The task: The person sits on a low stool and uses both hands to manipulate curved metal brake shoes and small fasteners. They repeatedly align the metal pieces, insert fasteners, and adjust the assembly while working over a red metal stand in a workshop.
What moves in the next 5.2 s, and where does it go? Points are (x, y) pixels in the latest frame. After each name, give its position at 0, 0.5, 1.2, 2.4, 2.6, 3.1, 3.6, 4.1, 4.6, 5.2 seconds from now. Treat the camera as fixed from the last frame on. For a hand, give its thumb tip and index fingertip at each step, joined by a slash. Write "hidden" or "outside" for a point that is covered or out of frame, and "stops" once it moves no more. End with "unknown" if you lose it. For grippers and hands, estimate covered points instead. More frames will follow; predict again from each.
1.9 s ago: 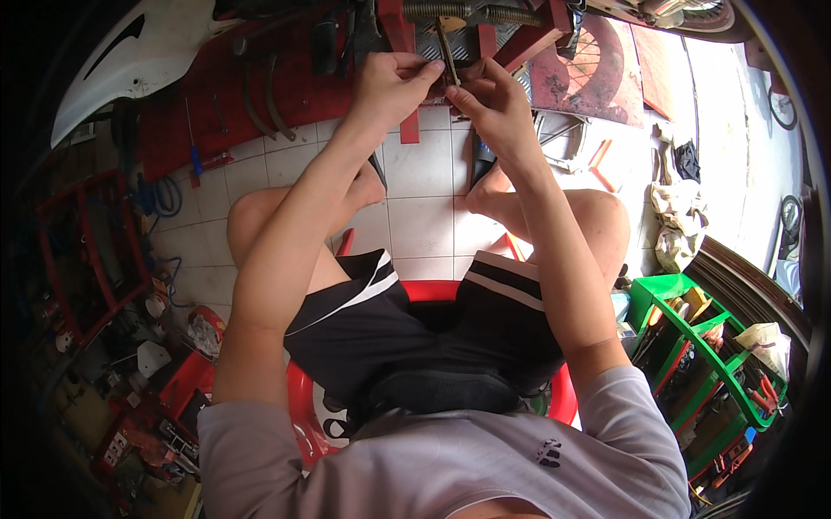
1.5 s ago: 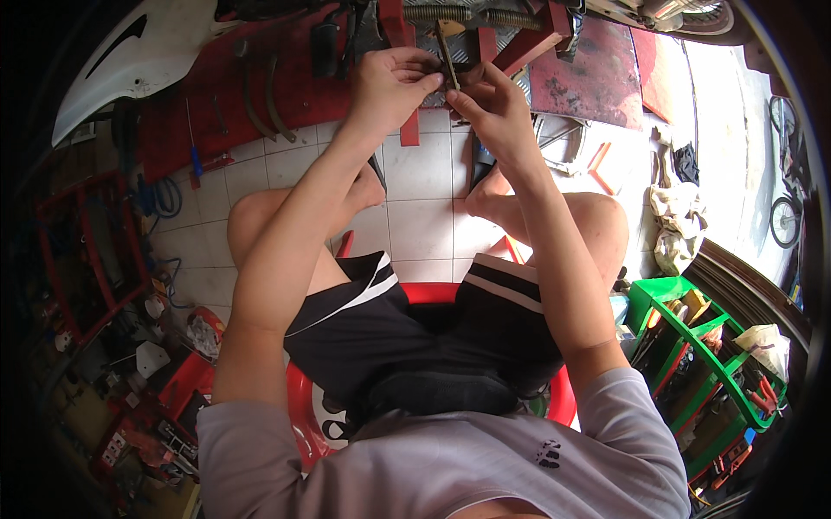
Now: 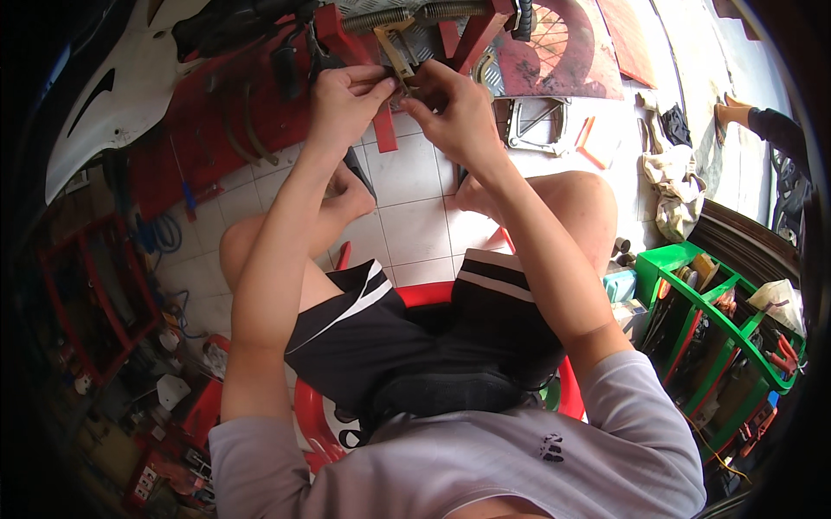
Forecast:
metal mounting bracket with end flanges: (401, 67) (400, 67) (426, 71) (428, 73) (432, 71) (420, 81) (425, 86) (438, 80) (441, 79) (474, 85)
left hand: (388, 80)/(387, 72) (388, 84)/(389, 75) (386, 74)/(384, 74) (420, 88)/(413, 85) (417, 89)/(411, 88) (416, 83)/(411, 85) (399, 69)/(386, 74) (411, 79)/(425, 75) (451, 97)/(447, 84) (456, 167)/(446, 147)
right hand: (405, 103)/(420, 87) (405, 104)/(417, 87) (448, 62)/(443, 64) (445, 66)/(447, 77) (446, 66)/(451, 74) (429, 90)/(434, 85) (442, 84)/(443, 80) (465, 67)/(458, 72) (454, 49)/(452, 67) (472, 47)/(453, 64)

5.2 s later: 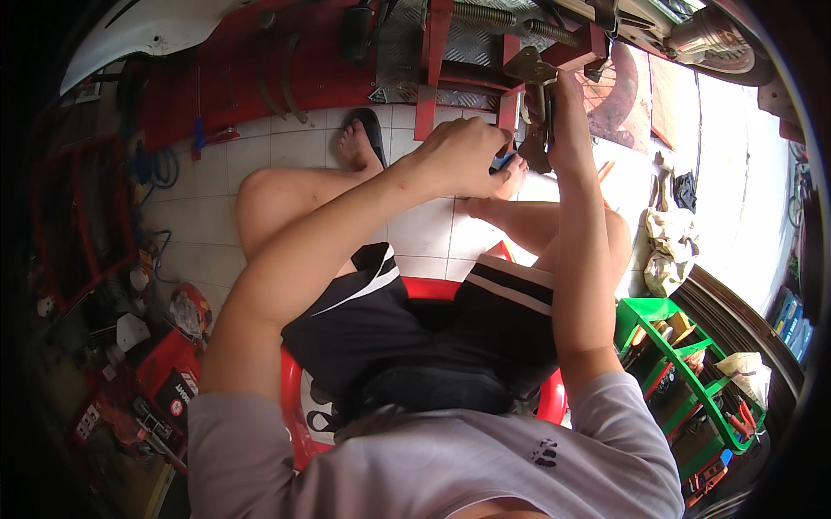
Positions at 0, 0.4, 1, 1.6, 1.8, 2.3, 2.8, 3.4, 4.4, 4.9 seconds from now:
metal mounting bracket with end flanges: (536, 104) (488, 140) (505, 160) (591, 130) (609, 134) (596, 119) (579, 116) (569, 110) hidden hidden
curved slotted metal bracket: hidden hidden hidden hidden hidden hidden hidden hidden (579, 123) (513, 122)
left hand: (496, 174)/(491, 153) (459, 165)/(444, 148) (463, 160)/(451, 143) (490, 176)/(483, 170) (482, 187)/(482, 171) (491, 206)/(510, 171) (483, 202)/(501, 166) (482, 213)/(499, 184) (507, 202)/(510, 185) (379, 62)/(369, 93)
right hand: (547, 69)/(521, 78) (484, 116)/(495, 115) (506, 145)/(508, 145) (586, 122)/(589, 124) (603, 124)/(599, 125) (589, 115)/(594, 120) (575, 111)/(583, 110) (573, 113)/(581, 108) (575, 105)/(577, 94) (536, 84)/(533, 81)

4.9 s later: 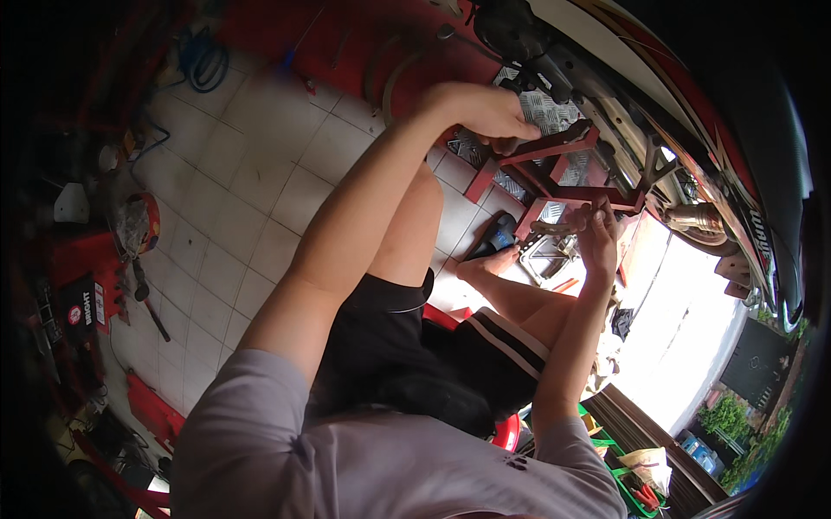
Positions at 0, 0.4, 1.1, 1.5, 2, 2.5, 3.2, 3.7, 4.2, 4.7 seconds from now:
curved flat metal strip: (370, 71) (414, 77) (497, 97) (553, 117) (587, 219) (575, 185) (550, 193) stops
curved slotted metal bracket: (565, 224) (543, 250) hidden hidden (550, 238) (559, 217) (576, 222) stops
left hand: (533, 143)/(502, 153) (365, 86)/(357, 83) (343, 98)/(344, 106) (526, 156)/(529, 164) (576, 225)/(550, 232) (573, 203)/(566, 213) (564, 201)/(543, 205) stops
right hand: (593, 209)/(590, 206) (530, 231)/(531, 228) (515, 227)/(518, 225) (519, 236)/(517, 235) (544, 213)/(533, 213) (591, 196)/(575, 193) (605, 201)/(590, 199) (616, 207)/(601, 200) stops

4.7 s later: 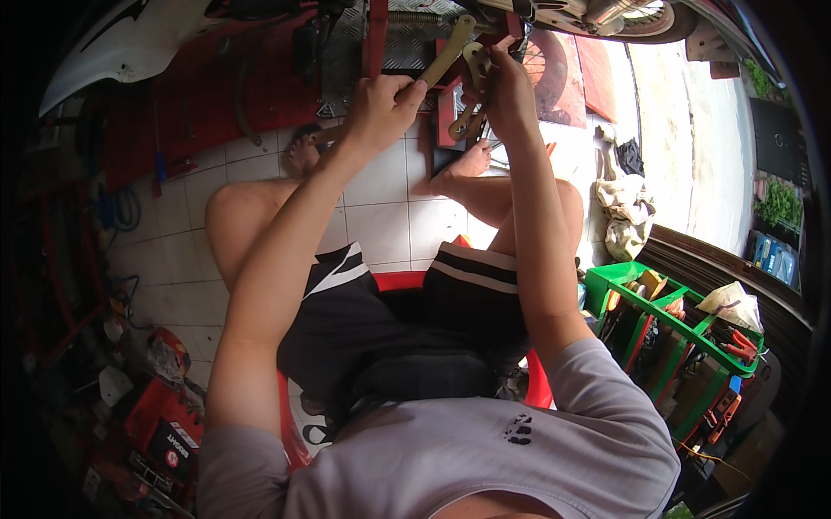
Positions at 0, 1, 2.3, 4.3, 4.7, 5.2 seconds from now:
curved flat metal strip: (415, 88) (414, 104) (395, 125) (397, 98) stops
curved slotted metal bracket: (473, 91) (435, 100) (422, 115) (419, 93) (420, 93) (425, 88)
left hand: (423, 83)/(411, 103) (410, 101)/(406, 123) (397, 130)/(387, 133) (395, 85)/(387, 100) (397, 83)/(388, 103) (405, 82)/(391, 106)
right hand: (492, 49)/(471, 57) (434, 116)/(433, 88) (422, 142)/(415, 119) (413, 107)/(415, 78) (414, 104)/(410, 76) (415, 103)/(408, 75)

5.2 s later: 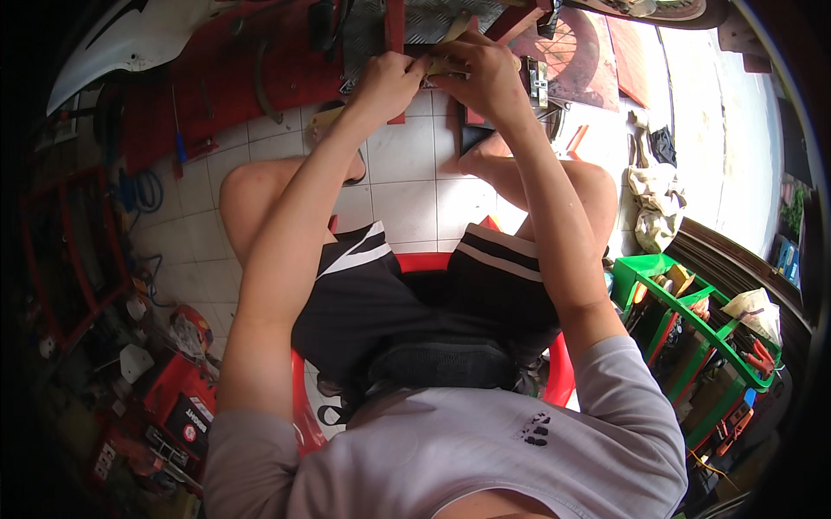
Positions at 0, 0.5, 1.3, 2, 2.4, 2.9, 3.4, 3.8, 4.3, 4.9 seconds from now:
curved flat metal strip: (423, 69) (422, 60) (436, 60) (433, 77) (438, 82) (441, 95) (438, 95) stops
curved slotted metal bracket: (449, 62) (466, 53) (483, 49) (475, 50) (476, 54) stops
left hand: (427, 57)/(414, 82) (418, 57)/(413, 85) (429, 56)/(429, 80) (370, 70)/(346, 95) (280, 79)/(283, 76) (348, 86)/(351, 80) (351, 77)/(352, 72) (334, 70)/(337, 67) (333, 66)/(332, 63) (379, 72)/(379, 66)
right hand: (438, 78)/(430, 49) (427, 110)/(430, 99) (452, 59)/(445, 57) (447, 66)/(439, 67) (448, 72)/(443, 76) (453, 84)/(445, 86) (449, 83)/(442, 87) stops

